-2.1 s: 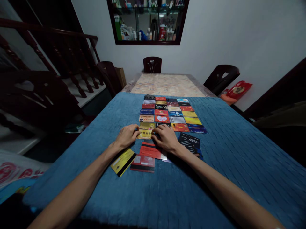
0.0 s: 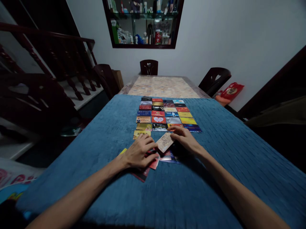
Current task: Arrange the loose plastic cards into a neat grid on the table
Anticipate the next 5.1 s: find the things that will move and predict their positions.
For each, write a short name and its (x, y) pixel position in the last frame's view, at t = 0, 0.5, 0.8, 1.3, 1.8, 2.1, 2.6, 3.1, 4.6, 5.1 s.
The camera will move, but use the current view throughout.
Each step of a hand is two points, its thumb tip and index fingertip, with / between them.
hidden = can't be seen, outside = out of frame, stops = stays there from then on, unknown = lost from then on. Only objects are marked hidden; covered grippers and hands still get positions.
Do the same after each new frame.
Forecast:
beige card: (165, 142) (161, 142) (157, 136) (157, 136) (155, 139) (154, 140) (155, 139) (159, 136) (171, 107) (171, 108)
left hand: (157, 155)/(158, 151) (153, 146)/(156, 144) (149, 139)/(152, 140) (148, 137)/(150, 136) (148, 138)/(151, 131) (147, 138)/(151, 133) (147, 139)/(151, 132) (151, 142)/(155, 131) (167, 110)/(167, 110) (167, 111)/(167, 110)
right hand: (170, 135)/(166, 131) (165, 135)/(161, 135) (166, 134)/(161, 135) (165, 137)/(164, 139) (164, 141)/(160, 132) (163, 144)/(158, 135) (163, 144)/(159, 133) (165, 143)/(161, 130) (176, 111)/(174, 109) (175, 111)/(174, 112)

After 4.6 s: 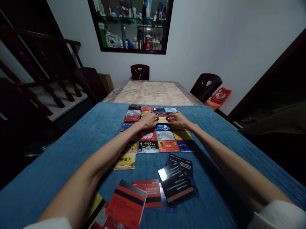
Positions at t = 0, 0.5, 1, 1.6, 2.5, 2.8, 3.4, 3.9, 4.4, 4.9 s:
black card with white text: (175, 184) (175, 184) (175, 184) (175, 184) (180, 193) (179, 196) (184, 203) (184, 187) (180, 179) (177, 178)
left hand: (158, 122)/(158, 122) (158, 123)/(158, 122) (159, 122)/(159, 123) (159, 122)/(159, 122) (177, 199)/(169, 178) (178, 210)/(170, 182) (178, 209)/(169, 193) (170, 179)/(168, 185) (161, 169)/(168, 172) (161, 167)/(168, 165)
right hand: (168, 123)/(166, 120) (168, 123)/(166, 123) (169, 123)/(167, 123) (170, 122)/(167, 120) (175, 163)/(169, 162) (178, 171)/(171, 170) (187, 189)/(179, 179) (185, 177)/(179, 177) (185, 172)/(181, 171) (185, 170)/(178, 159)

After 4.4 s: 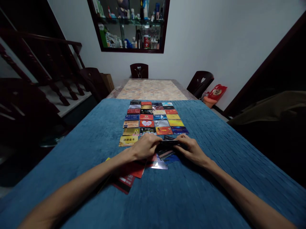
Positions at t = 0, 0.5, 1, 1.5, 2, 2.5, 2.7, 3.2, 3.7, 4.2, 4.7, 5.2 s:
black card with white text: (168, 143) (167, 143) (164, 140) (162, 137) (156, 130) (146, 121) (142, 116) (137, 104) (138, 99) (137, 99) (135, 100) (135, 102)
left hand: (157, 143)/(162, 146) (157, 142)/(162, 142) (154, 138)/(160, 137) (152, 135)/(159, 133) (149, 132)/(154, 125) (138, 126)/(142, 116) (136, 122)/(139, 112) (133, 107)/(136, 102) (134, 105)/(136, 103) (135, 105)/(136, 106) (131, 103)/(135, 96) unknown
right hand: (175, 145)/(172, 145) (175, 144)/(170, 136) (171, 141)/(168, 134) (169, 139)/(166, 130) (162, 131)/(156, 120) (150, 124)/(144, 113) (145, 120)/(141, 111) (141, 107)/(140, 101) (141, 100)/(142, 97) (139, 101)/(142, 98) (138, 103)/(139, 100) (138, 105)/(138, 103)

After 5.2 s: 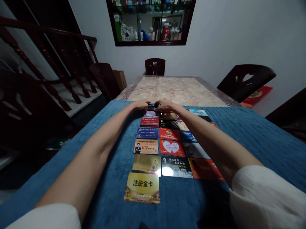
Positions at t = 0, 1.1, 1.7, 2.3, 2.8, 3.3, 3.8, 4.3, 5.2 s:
bright red card with black stripe: outside outside outside outside outside outside outside (148, 226) (156, 210)
right hand: (155, 110)/(155, 107) (158, 110)/(155, 109) (161, 108)/(157, 106) (171, 125)/(164, 126) (176, 166)/(172, 170) outside outside outside outside

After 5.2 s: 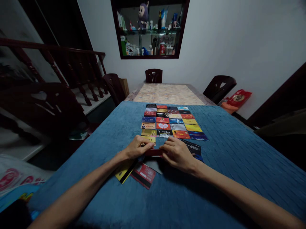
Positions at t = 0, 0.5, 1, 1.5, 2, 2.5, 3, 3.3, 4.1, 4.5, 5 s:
bright red card with black stripe: (154, 153) (157, 145) (157, 141) (158, 138) (157, 144) (157, 142) (163, 136) (165, 127) (163, 106) stops
right hand: (162, 151)/(160, 154) (165, 144)/(160, 146) (162, 144)/(163, 147) (164, 144)/(162, 133) (158, 151)/(155, 136) (163, 145)/(157, 135) (168, 139)/(162, 129) (169, 133)/(164, 123) (169, 108)/(167, 108) (168, 105)/(165, 106) (167, 106)/(165, 106)

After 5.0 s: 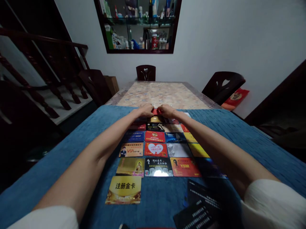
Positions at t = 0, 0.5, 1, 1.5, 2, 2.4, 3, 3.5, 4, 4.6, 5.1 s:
dark grey card: outside outside outside outside outside outside outside outside outside outside (148, 213)
left hand: (152, 115)/(152, 113) (150, 116)/(152, 114) (150, 116)/(154, 114) (151, 115)/(154, 113) (148, 126)/(153, 123) (145, 149)/(152, 143) (137, 198)/(144, 193) outside outside outside outside/(137, 225)
right hand: (161, 113)/(158, 113) (162, 115)/(158, 115) (162, 115)/(157, 114) (161, 114)/(158, 112) (164, 121)/(159, 121) (165, 139)/(160, 139) (156, 208)/(152, 210) outside outside outside outside

